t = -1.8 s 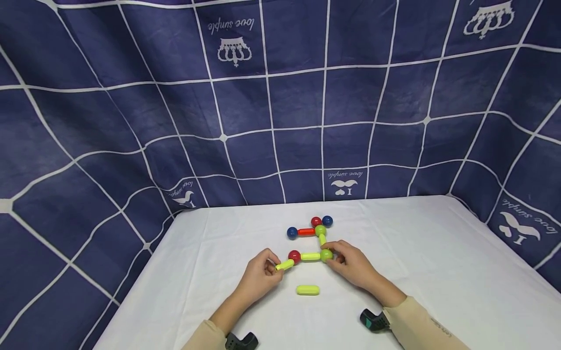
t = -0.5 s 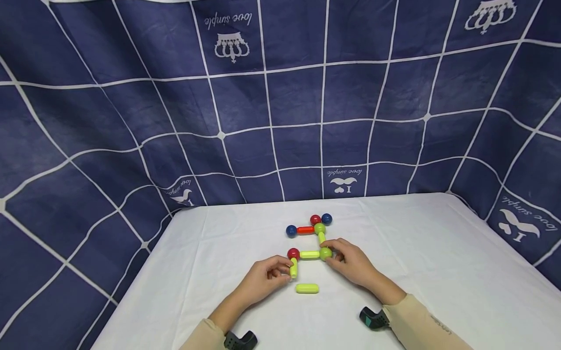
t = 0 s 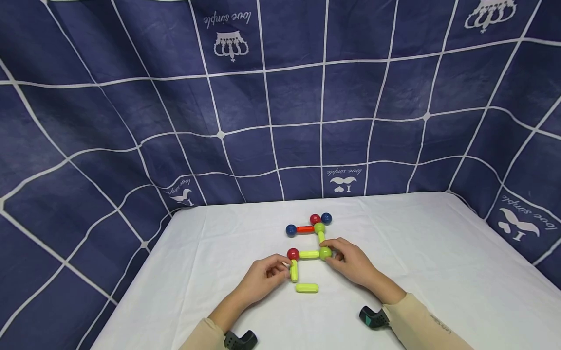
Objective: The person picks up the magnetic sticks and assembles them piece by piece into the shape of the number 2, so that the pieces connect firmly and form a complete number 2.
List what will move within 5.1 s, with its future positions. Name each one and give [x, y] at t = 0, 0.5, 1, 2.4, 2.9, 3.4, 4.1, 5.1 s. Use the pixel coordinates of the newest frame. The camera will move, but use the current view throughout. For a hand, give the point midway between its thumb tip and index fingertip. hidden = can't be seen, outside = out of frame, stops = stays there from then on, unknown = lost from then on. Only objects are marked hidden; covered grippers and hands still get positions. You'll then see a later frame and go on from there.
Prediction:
red magnetic ball: [316, 220] [316, 220] [316, 220] [316, 219] [315, 219] [312, 213] [293, 219] [288, 266]
left hand: [288, 273] [283, 263] [290, 234] [314, 218] [313, 219] [309, 213] [291, 219] [288, 269]

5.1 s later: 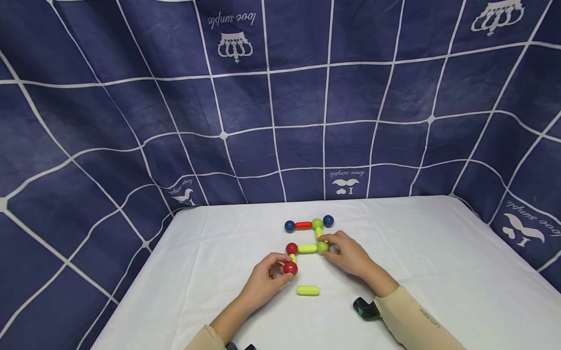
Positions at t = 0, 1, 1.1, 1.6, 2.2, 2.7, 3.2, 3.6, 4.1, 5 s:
left hand: [290, 271] [290, 277] [290, 278] [290, 279] [292, 283] stops
right hand: [319, 251] [291, 252] [289, 252] [288, 252] [288, 251] [288, 250] [292, 243] [303, 249] [306, 281] [308, 292]

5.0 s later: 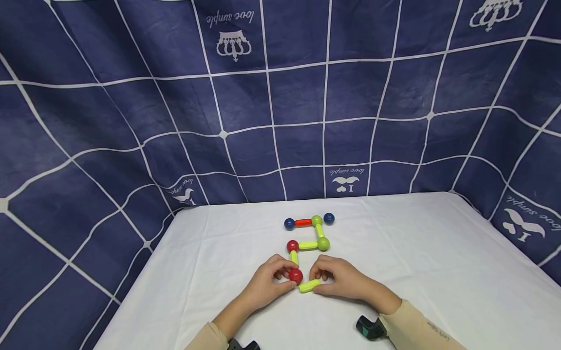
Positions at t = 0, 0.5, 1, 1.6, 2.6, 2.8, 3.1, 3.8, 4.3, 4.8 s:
yellow-green magnetic stick: [309, 285] [313, 277] stops
right hand: [309, 290] [312, 281] [314, 278] [313, 278] [313, 270] [314, 263] [321, 248] [329, 218] [327, 216] [327, 221]

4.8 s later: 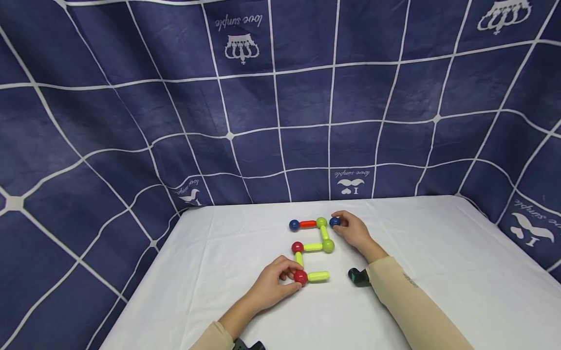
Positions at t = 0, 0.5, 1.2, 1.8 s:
blue magnetic ball: [335, 223] [335, 224] [338, 239] [336, 261]
right hand: [332, 223] [333, 225] [335, 240] [334, 263]

